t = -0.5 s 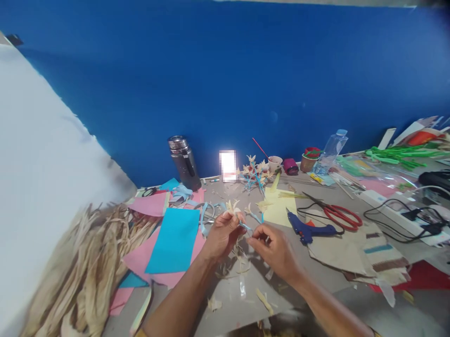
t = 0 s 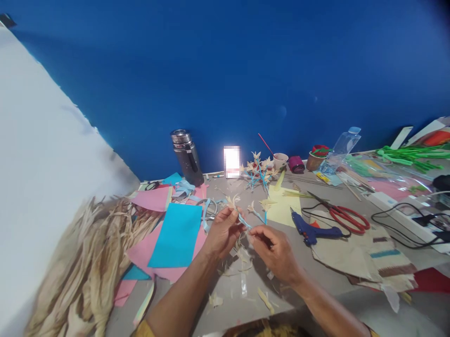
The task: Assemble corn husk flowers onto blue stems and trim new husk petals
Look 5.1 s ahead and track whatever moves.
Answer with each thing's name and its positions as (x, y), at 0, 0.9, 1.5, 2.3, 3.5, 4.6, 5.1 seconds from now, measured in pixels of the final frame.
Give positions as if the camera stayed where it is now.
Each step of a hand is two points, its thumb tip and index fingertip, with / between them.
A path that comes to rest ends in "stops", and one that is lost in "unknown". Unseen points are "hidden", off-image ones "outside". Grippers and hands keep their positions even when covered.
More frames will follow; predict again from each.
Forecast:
corn husk flower on a pale blue stem: (238, 213) (239, 214) (238, 215) (239, 216) (242, 217) (249, 221) (246, 221)
left hand: (240, 211)/(238, 213) (240, 212)/(236, 215) (236, 208)/(237, 211) (239, 211)/(239, 216) (247, 215)/(246, 220) (255, 224)/(255, 229) (254, 223)/(252, 229)
right hand: (254, 239)/(250, 240) (258, 242)/(247, 236) (256, 242)/(247, 235) (254, 237)/(250, 243) (252, 227)/(254, 237) (259, 225)/(256, 230) (258, 227)/(255, 230)

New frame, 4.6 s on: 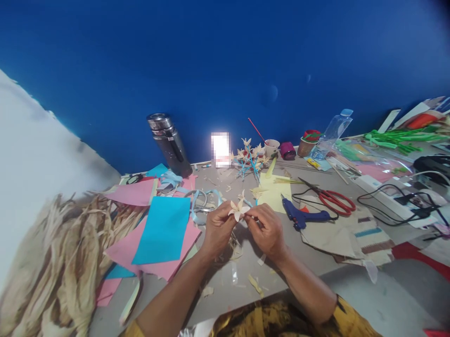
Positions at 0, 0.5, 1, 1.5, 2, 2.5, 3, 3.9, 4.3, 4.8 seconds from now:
corn husk flower on a pale blue stem: (238, 212) (235, 211) (240, 209) (247, 212) (253, 214) (252, 219) (256, 213) (250, 216) (270, 206) (261, 216)
left hand: (244, 215)/(244, 219) (242, 213)/(241, 219) (244, 213)/(242, 215) (249, 225)/(243, 211) (255, 223)/(248, 227) (252, 235)/(250, 235) (256, 221)/(249, 227) (251, 236)/(249, 235) (251, 228)/(251, 223) (260, 233)/(255, 231)
right hand: (248, 215)/(245, 220) (247, 217)/(244, 220) (249, 211)/(245, 212) (249, 215)/(251, 219) (253, 212)/(256, 217) (255, 214)/(252, 217) (258, 209)/(258, 214) (253, 220)/(251, 225) (274, 207)/(269, 209) (262, 212)/(261, 216)

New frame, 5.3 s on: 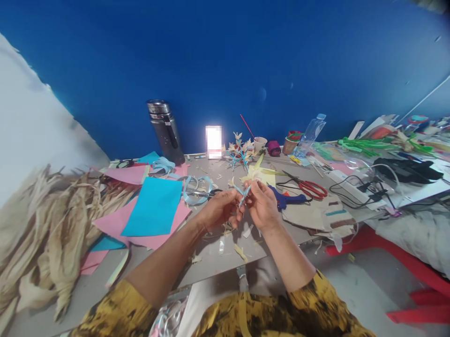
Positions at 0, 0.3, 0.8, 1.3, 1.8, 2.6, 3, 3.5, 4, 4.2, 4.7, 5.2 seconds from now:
left hand: (240, 195)/(241, 204) (248, 202)/(241, 209) (240, 192)/(242, 201) (243, 195)/(241, 203) (245, 198)/(240, 203) (245, 200)/(242, 204) (244, 200)/(244, 204) (246, 200)/(242, 206) (245, 206)/(245, 204) (242, 205)/(242, 208) (237, 197)/(233, 201) (242, 200)/(239, 203)
right hand: (252, 181)/(249, 188) (256, 181)/(256, 188) (253, 180)/(252, 187) (247, 184)/(248, 191) (247, 186)/(243, 190) (248, 188)/(253, 198) (247, 187)/(254, 199) (250, 189)/(245, 194) (247, 193)/(252, 202) (246, 192)/(250, 201) (250, 186)/(245, 192) (241, 191)/(241, 198)

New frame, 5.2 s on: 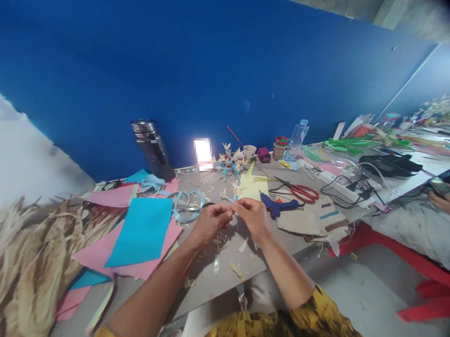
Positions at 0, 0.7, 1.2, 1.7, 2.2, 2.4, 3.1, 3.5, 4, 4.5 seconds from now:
corn husk flower on a pale blue stem: (234, 197) (202, 189) (200, 183) (204, 179) (194, 180) (190, 181) (197, 184) stops
corn husk flower sprig with branched blue stems: (230, 199) (230, 199) (233, 202) (207, 174) (193, 174) (192, 172) (206, 175) (203, 178) stops
left hand: (235, 214)/(231, 217) (215, 196)/(209, 200) (213, 195)/(205, 197) (213, 196)/(207, 195) (211, 196)/(205, 196) stops
right hand: (232, 204)/(233, 211) (227, 208)/(225, 208) (242, 216)/(247, 218) (216, 198)/(220, 197) (211, 200)/(213, 202) (211, 200)/(212, 203) (210, 200)/(216, 201) (213, 208)/(210, 208) (210, 204)/(212, 206) (210, 203)/(214, 207)

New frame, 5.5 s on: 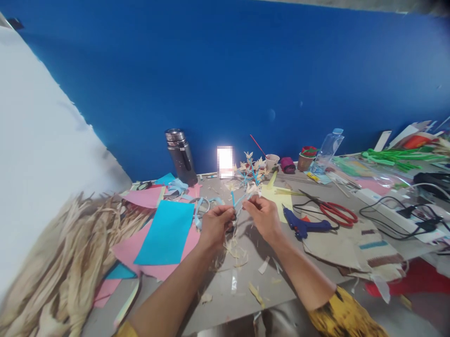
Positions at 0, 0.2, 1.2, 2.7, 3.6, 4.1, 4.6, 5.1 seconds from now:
corn husk flower on a pale blue stem: (225, 201) (226, 206) (229, 200) (242, 196) (250, 202) (251, 195) stops
left hand: (238, 210)/(233, 211) (240, 210)/(237, 212) (237, 209)/(231, 207) (241, 218)/(237, 218) (246, 218)/(244, 215) (245, 214)/(240, 214) (249, 216)/(240, 213) (246, 220)/(247, 215)
right hand: (243, 202)/(248, 210) (243, 203)/(247, 211) (243, 204)/(247, 212) (244, 210)/(245, 218) (245, 214)/(242, 216) (244, 206)/(246, 210) stops

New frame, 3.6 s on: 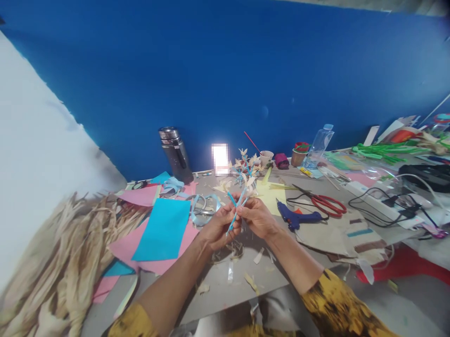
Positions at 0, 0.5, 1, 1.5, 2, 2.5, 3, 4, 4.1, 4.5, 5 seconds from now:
corn husk flower on a pale blue stem: (243, 197) (244, 190) (244, 190) (245, 188) (244, 187) (246, 186) (248, 184) (253, 187) (252, 187) (254, 182) (256, 180)
corn husk flower sprig with branched blue stems: (234, 201) (236, 193) (236, 193) (238, 192) (237, 192) (239, 190) (241, 188) (244, 188) (243, 191) (247, 187) (249, 184)
left hand: (239, 212)/(238, 209) (239, 209)/(234, 208) (242, 210)/(234, 208) (239, 214)/(241, 210) (243, 212)/(241, 213) (243, 210)/(240, 208) (243, 210)/(243, 207) (248, 217)/(247, 222) (244, 216)/(245, 223) (248, 215)/(250, 219) (238, 207)/(243, 214)
right hand: (237, 208)/(235, 210) (237, 201)/(239, 205) (239, 199)/(238, 206) (237, 198)/(240, 202) (240, 198)/(240, 206) (239, 197)/(242, 202) (240, 196)/(244, 202) (246, 196)/(250, 201) (247, 196)/(247, 200) (247, 193)/(249, 200) (249, 190)/(253, 194)

